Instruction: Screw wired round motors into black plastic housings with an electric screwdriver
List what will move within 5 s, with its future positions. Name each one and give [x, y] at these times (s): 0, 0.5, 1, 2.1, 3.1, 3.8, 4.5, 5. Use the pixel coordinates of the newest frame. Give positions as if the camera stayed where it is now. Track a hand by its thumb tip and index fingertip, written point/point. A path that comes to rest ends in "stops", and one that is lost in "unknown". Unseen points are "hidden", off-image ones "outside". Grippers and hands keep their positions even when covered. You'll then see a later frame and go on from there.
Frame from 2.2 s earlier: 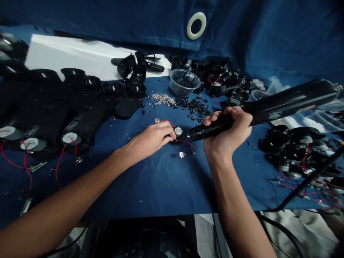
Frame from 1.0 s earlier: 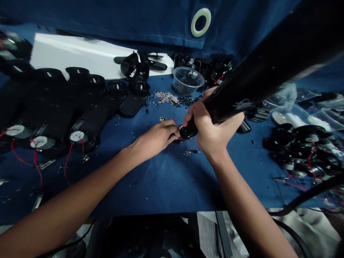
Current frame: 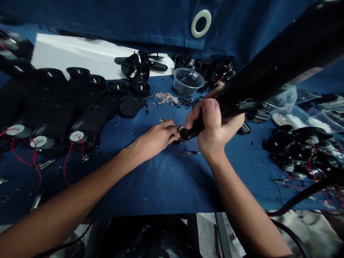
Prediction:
black corded electric screwdriver: [263, 77] [293, 95] [233, 133] [226, 151] [237, 146] stops
round motor with red wires: [180, 133] [182, 132] [178, 131] [176, 132] [176, 132] [175, 128] [173, 135] [173, 138]
oblong black plastic housing: [120, 61] [120, 61] [120, 61] [120, 61] [124, 53] [135, 144] [147, 143] [159, 139]
left hand: [178, 137]/[179, 139] [177, 137]/[179, 139] [173, 137]/[175, 136] [174, 140]/[170, 141] [121, 57]/[118, 53] [132, 133]/[137, 136] [154, 153]/[158, 135] [164, 150]/[168, 139]
right hand: [207, 95]/[206, 106] [265, 88]/[248, 98] [225, 129]/[237, 125] [236, 141]/[248, 139] unknown

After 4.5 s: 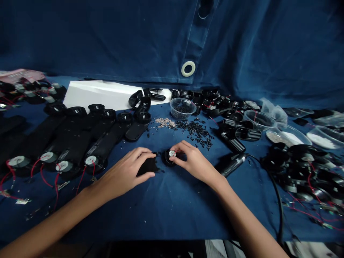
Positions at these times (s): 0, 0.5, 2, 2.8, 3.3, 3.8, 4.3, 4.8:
black corded electric screwdriver: [230, 166] [230, 166] [230, 166] [230, 166] [230, 166] [230, 166] [230, 166] [223, 171]
round motor with red wires: [171, 156] [172, 158] [172, 158] [172, 159] [172, 159] [172, 158] [170, 157] [164, 156]
oblong black plastic housing: [147, 165] [158, 160] [159, 160] [159, 159] [159, 159] [162, 163] [157, 169] [178, 156]
left hand: [153, 174]/[156, 157] [162, 171]/[165, 160] [163, 170]/[166, 162] [163, 171]/[166, 162] [165, 171]/[168, 161] [163, 163]/[170, 160] [171, 158]/[176, 158] [172, 157]/[161, 155]
right hand: [172, 158]/[171, 153] [172, 161]/[171, 156] [173, 161]/[171, 157] [173, 161]/[172, 157] [174, 161]/[172, 157] [170, 174]/[167, 153] [178, 169]/[175, 144] [226, 154]/[235, 153]

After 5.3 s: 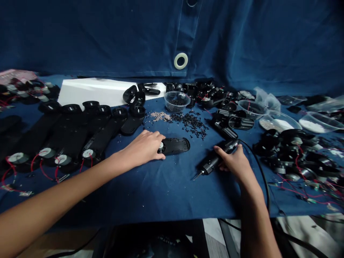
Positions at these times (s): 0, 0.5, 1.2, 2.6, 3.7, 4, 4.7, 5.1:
black corded electric screwdriver: [216, 159] [254, 132] [233, 127] [205, 130] [202, 132] stops
left hand: [165, 158]/[166, 140] [169, 141]/[170, 129] [174, 108]/[175, 108] [165, 127]/[165, 128] [167, 130]/[166, 132] [157, 125]/[158, 129] [176, 141]/[172, 130] [175, 134]/[176, 135]
right hand: [213, 146]/[229, 145] [265, 124]/[265, 128] [237, 120]/[237, 129] [217, 123]/[210, 129] [212, 124]/[205, 129] [213, 124]/[205, 130] [216, 124]/[208, 129] [213, 125]/[206, 130]

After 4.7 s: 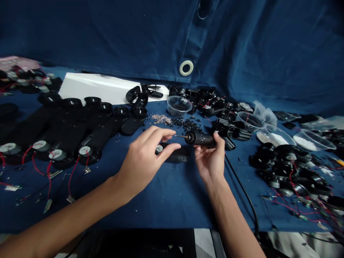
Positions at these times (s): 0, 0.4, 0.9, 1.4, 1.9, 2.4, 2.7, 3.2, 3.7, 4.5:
black corded electric screwdriver: [204, 140] [202, 140] [202, 141] [196, 141] [195, 141] [199, 140] stops
left hand: [177, 146]/[175, 135] [176, 139]/[178, 141] [174, 141]/[178, 141] [171, 139]/[174, 141] [169, 141]/[174, 142] [173, 146]/[177, 131] [143, 167]/[146, 162] [145, 163]/[148, 163] [162, 141]/[164, 139] [161, 144]/[162, 147]
right hand: [216, 133]/[208, 137] [213, 133]/[206, 137] [213, 133]/[206, 138] [206, 134]/[200, 140] [205, 134]/[199, 139] [209, 133]/[203, 138] [210, 133]/[204, 138] [210, 133]/[203, 138] [208, 133]/[202, 139] [206, 133]/[200, 140]

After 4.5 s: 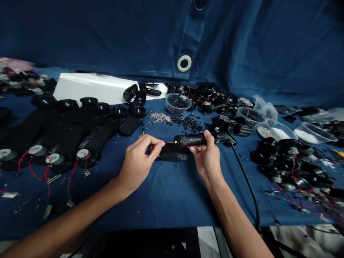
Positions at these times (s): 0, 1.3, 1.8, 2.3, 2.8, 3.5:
black corded electric screwdriver: [199, 140] [215, 130] [179, 106] stops
left hand: [161, 144]/[162, 147] [169, 159]/[168, 144] [166, 160]/[165, 143] [163, 160]/[164, 142] stops
right hand: [207, 131]/[200, 138] [203, 128]/[214, 126] [155, 125]/[159, 112] [154, 118]/[168, 107] [154, 115]/[166, 109] [154, 115]/[165, 111]

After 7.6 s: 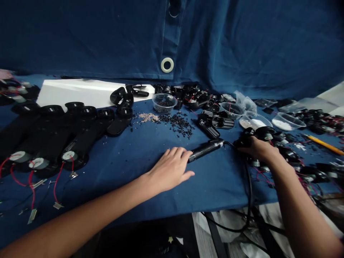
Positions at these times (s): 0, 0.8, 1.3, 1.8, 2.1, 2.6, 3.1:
left hand: [193, 174]/[193, 154] [194, 162]/[195, 150] stops
right hand: [238, 147]/[247, 142] [299, 124]/[333, 115] [233, 145]/[245, 143] [254, 159]/[255, 158] [277, 158]/[278, 153] [253, 156]/[255, 155] [257, 156]/[259, 151]

